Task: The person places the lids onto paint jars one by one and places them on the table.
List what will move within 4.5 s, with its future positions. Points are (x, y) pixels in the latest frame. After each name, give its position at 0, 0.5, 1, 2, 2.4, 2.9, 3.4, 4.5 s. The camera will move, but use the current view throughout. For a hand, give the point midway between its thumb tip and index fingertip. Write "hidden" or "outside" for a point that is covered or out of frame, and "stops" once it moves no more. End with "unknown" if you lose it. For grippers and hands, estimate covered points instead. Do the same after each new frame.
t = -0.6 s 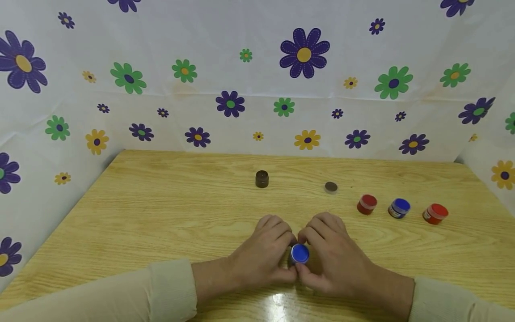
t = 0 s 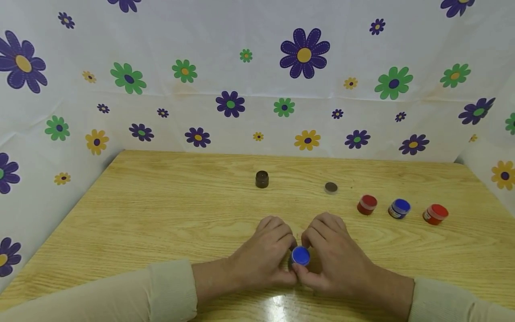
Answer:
bright blue paint jar with lid: (300, 257) (298, 254) (299, 255) (306, 246) (319, 233) (332, 216) (338, 208) (338, 211)
brown paint jar: (262, 180) (262, 180) (262, 180) (262, 180) (262, 180) (262, 180) (262, 178) (256, 228)
left hand: (285, 255) (286, 253) (285, 254) (269, 241) (260, 217) (250, 189) (251, 183) (248, 226)
right hand: (289, 250) (286, 248) (286, 248) (293, 240) (305, 226) (319, 211) (324, 204) (321, 183)

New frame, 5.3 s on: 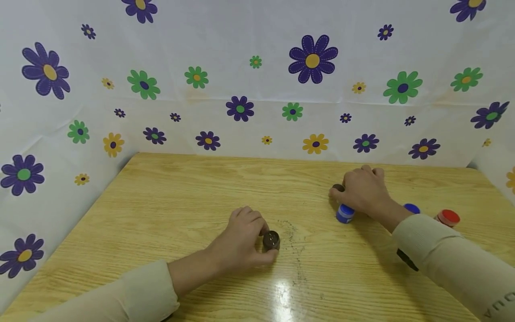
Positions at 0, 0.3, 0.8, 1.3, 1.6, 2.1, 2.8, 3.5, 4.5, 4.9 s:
brown paint jar: (271, 241) (274, 241) (279, 246) (290, 266) (296, 263) (300, 262) (308, 267) (307, 266) (307, 260) (307, 258)
brown jar lid: (338, 190) (330, 195) (320, 226) (325, 268) (328, 257) (318, 261) (313, 264) (312, 262) (309, 257) (309, 254)
left hand: (262, 240) (265, 241) (270, 244) (280, 263) (285, 261) (290, 259) (297, 262) (298, 260) (295, 253) (295, 255)
right hand: (327, 193) (320, 196) (309, 224) (312, 263) (313, 253) (305, 255) (300, 259) (299, 257) (299, 253) (299, 252)

